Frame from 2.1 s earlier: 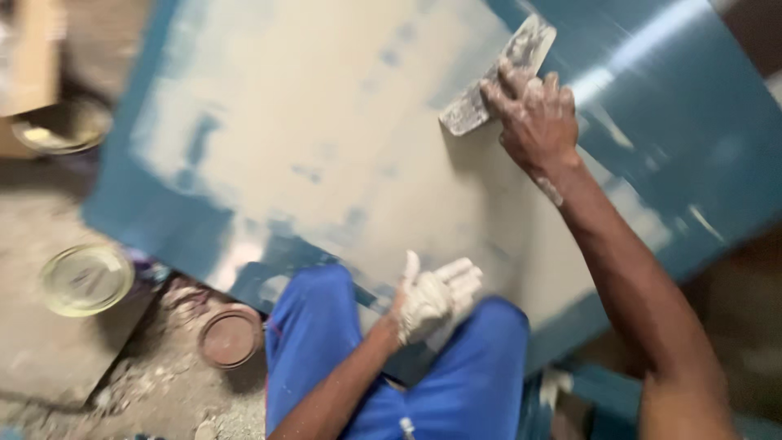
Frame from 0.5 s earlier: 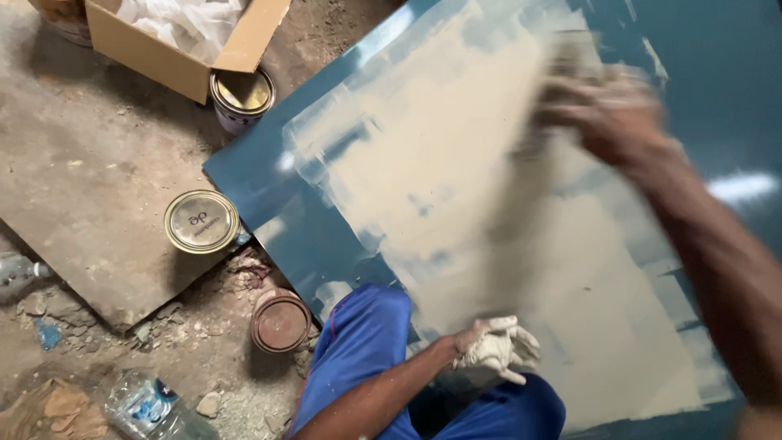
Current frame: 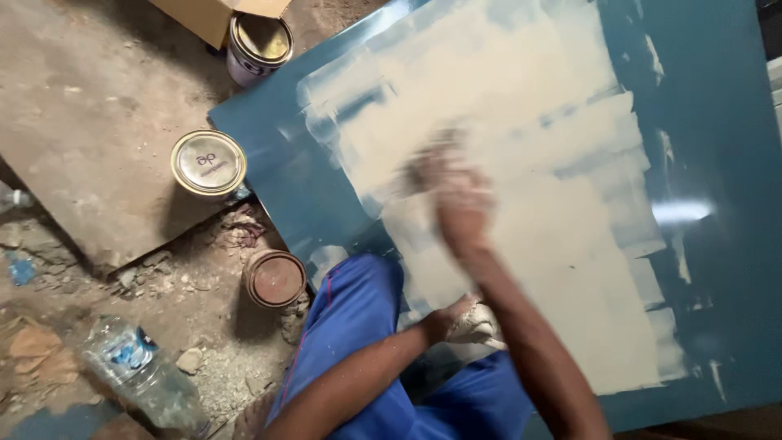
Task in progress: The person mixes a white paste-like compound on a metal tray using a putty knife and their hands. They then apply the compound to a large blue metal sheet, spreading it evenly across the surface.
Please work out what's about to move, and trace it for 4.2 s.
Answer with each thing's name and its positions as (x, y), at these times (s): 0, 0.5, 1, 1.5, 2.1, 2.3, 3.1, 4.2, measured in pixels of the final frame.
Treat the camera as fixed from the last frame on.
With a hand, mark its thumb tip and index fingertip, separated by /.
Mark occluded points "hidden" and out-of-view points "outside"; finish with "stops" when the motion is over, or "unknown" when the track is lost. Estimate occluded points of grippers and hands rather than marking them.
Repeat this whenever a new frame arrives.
wide metal putty knife: (434, 156) (512, 137) (500, 121) (539, 146) (515, 133) (507, 125) (499, 115) (397, 114)
right hand: (446, 198)/(431, 162) (506, 158)/(502, 129) (495, 147)/(493, 118) (543, 192)/(520, 156) (512, 161)/(501, 132) (504, 154)/(495, 120) (496, 149)/(490, 118) (414, 131)/(411, 120)

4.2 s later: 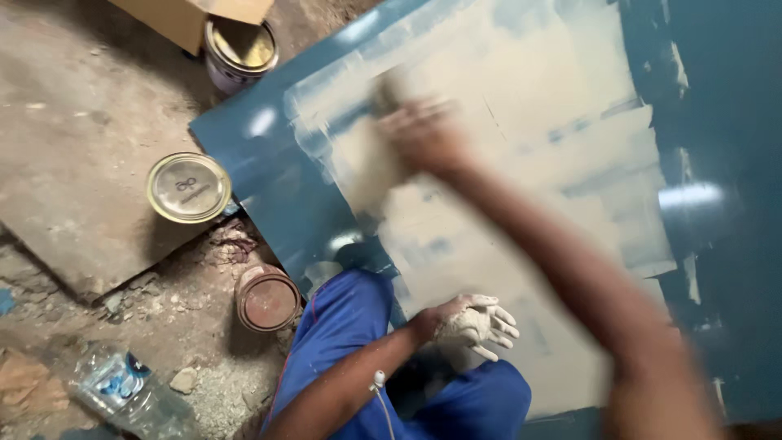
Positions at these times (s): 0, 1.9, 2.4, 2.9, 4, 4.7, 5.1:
wide metal putty knife: (391, 116) (660, 210) (437, 359) hidden outside (554, 429) (632, 372)
lump of white putty: (464, 328) (393, 315) (410, 320) (438, 330) outside (413, 399) (351, 383)
left hand: (480, 303)/(502, 321) (357, 253)/(424, 272) (380, 256)/(448, 264) (442, 287)/(484, 292) (544, 431)/(536, 434) (426, 358)/(460, 359) (367, 336)/(396, 321)
right hand: (410, 135)/(406, 122) (645, 218)/(671, 193) (424, 382)/(439, 355) unknown

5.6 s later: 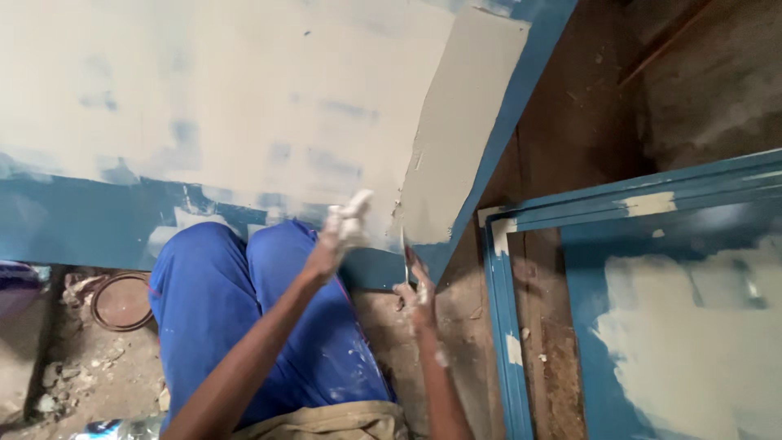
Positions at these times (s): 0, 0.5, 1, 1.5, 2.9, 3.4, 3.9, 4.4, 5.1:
wide metal putty knife: (407, 257) (427, 92) (387, 240) (498, 95) outside (363, 263) (526, 28) (427, 274) (470, 35)
lump of white putty: (347, 227) (284, 188) (246, 242) (232, 230) (207, 228) (189, 244) (183, 240) (281, 251) (287, 211)
left hand: (335, 207)/(363, 199) (242, 166)/(283, 139) (187, 208)/(253, 184) (173, 195)/(242, 171) (141, 201)/(208, 167) (125, 210)/(200, 180) (115, 209)/(188, 176) (232, 208)/(297, 195) (225, 171)/(299, 142)
right hand: (402, 288)/(410, 256) (434, 148)/(438, 109) (372, 254)/(380, 232) (483, 135)/(485, 93) (396, 33)/outside (352, 288)/(353, 265) (508, 69)/(540, 33) (418, 295)/(437, 267) (451, 87)/(457, 39)

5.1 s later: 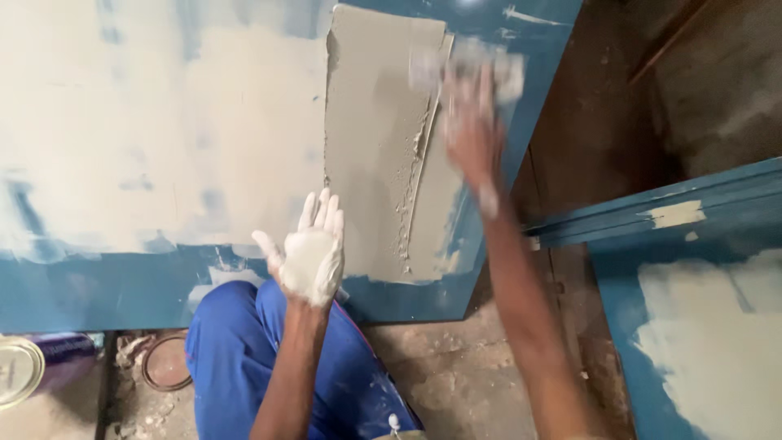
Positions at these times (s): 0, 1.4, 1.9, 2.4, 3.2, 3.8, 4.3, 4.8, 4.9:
wide metal putty knife: (467, 71) (399, 202) (338, 63) (408, 263) (400, 290) (360, 276) (378, 18) (362, 281) (340, 253)
lump of white putty: (309, 262) (293, 321) (195, 352) (183, 370) (248, 337) (262, 279) (223, 310) (213, 307) (205, 305)
left hand: (249, 232)/(315, 194) (238, 293)/(290, 255) (117, 338)/(175, 274) (102, 364)/(157, 295) (188, 314)/(250, 272) (188, 272)/(247, 211) (150, 300)/(209, 242) (137, 299)/(196, 241) (128, 299)/(186, 240)
right hand: (455, 121)/(454, 77) (422, 227)/(410, 205) (315, 110)/(307, 69) (411, 268)/(404, 249) (390, 311)/(392, 283) (361, 296)/(350, 262) (372, 44)/(376, 15) (360, 297)/(362, 272) (358, 272)/(354, 253)

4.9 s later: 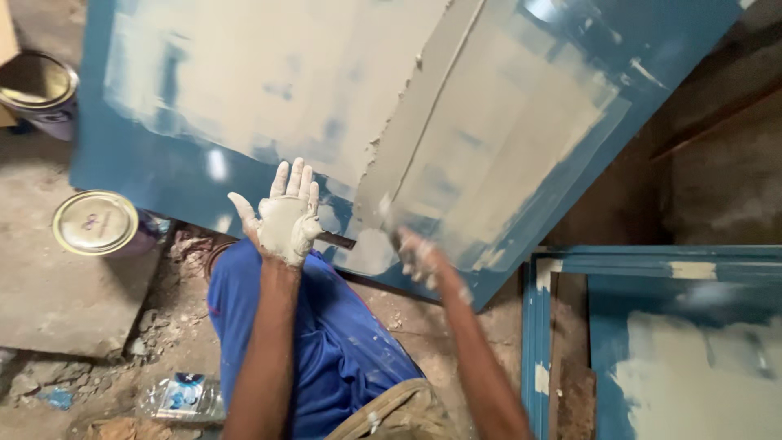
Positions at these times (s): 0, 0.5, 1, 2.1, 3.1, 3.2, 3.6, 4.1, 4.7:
wide metal putty knife: (391, 222) (443, 34) (406, 255) (373, 252) (389, 212) (374, 248) (400, 40) (332, 148) outside
lump of white putty: (287, 225) (273, 231) (270, 234) (328, 244) (279, 246) (268, 241) (263, 232) (265, 240) (259, 230)
left hand: (228, 194)/(286, 160) (210, 203)/(264, 165) (211, 202)/(268, 168) (279, 220)/(334, 186) (218, 219)/(272, 177) (203, 215)/(258, 172) (195, 213)/(244, 164) (199, 222)/(249, 176) (193, 210)/(244, 165)
right hand: (405, 244)/(401, 227) (412, 54)/(432, 17) (399, 272)/(409, 246) (376, 287)/(374, 255) (373, 234)/(378, 209) (360, 268)/(363, 245) (428, 83)/(427, 67) (304, 173)/(314, 141) outside

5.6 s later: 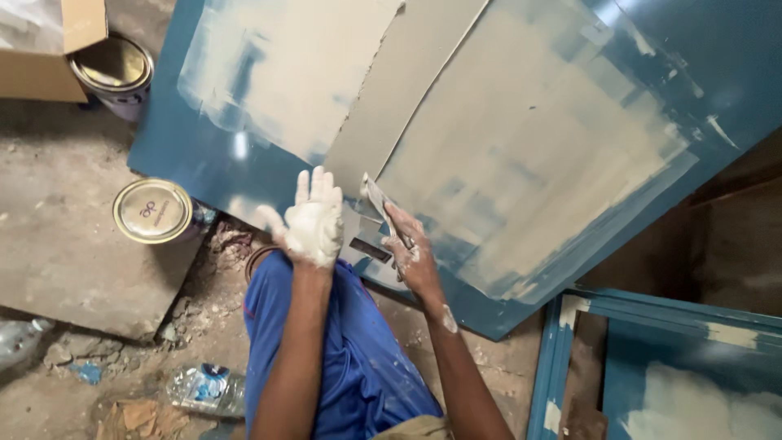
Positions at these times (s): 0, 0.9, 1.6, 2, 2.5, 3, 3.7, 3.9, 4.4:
wide metal putty knife: (380, 208) (405, 242) (460, 148) (384, 200) (451, 151) (460, 10) outside outside (302, 156)
lump of white putty: (314, 231) (307, 237) (309, 238) (317, 228) (321, 204) (299, 209) (272, 202) (269, 205) (247, 239)
left hand: (257, 207)/(304, 168) (254, 205)/(304, 171) (255, 206)/(305, 174) (265, 206)/(315, 171) (261, 182)/(319, 144) (236, 188)/(285, 145) (202, 197)/(241, 138) (198, 197)/(237, 141) (167, 237)/(201, 175)
right hand: (386, 244)/(389, 209) (394, 270)/(395, 246) (444, 163)/(460, 143) (389, 236)/(391, 206) (441, 179)/(442, 151) (437, 18)/outside outside outside (279, 190)/(280, 153)

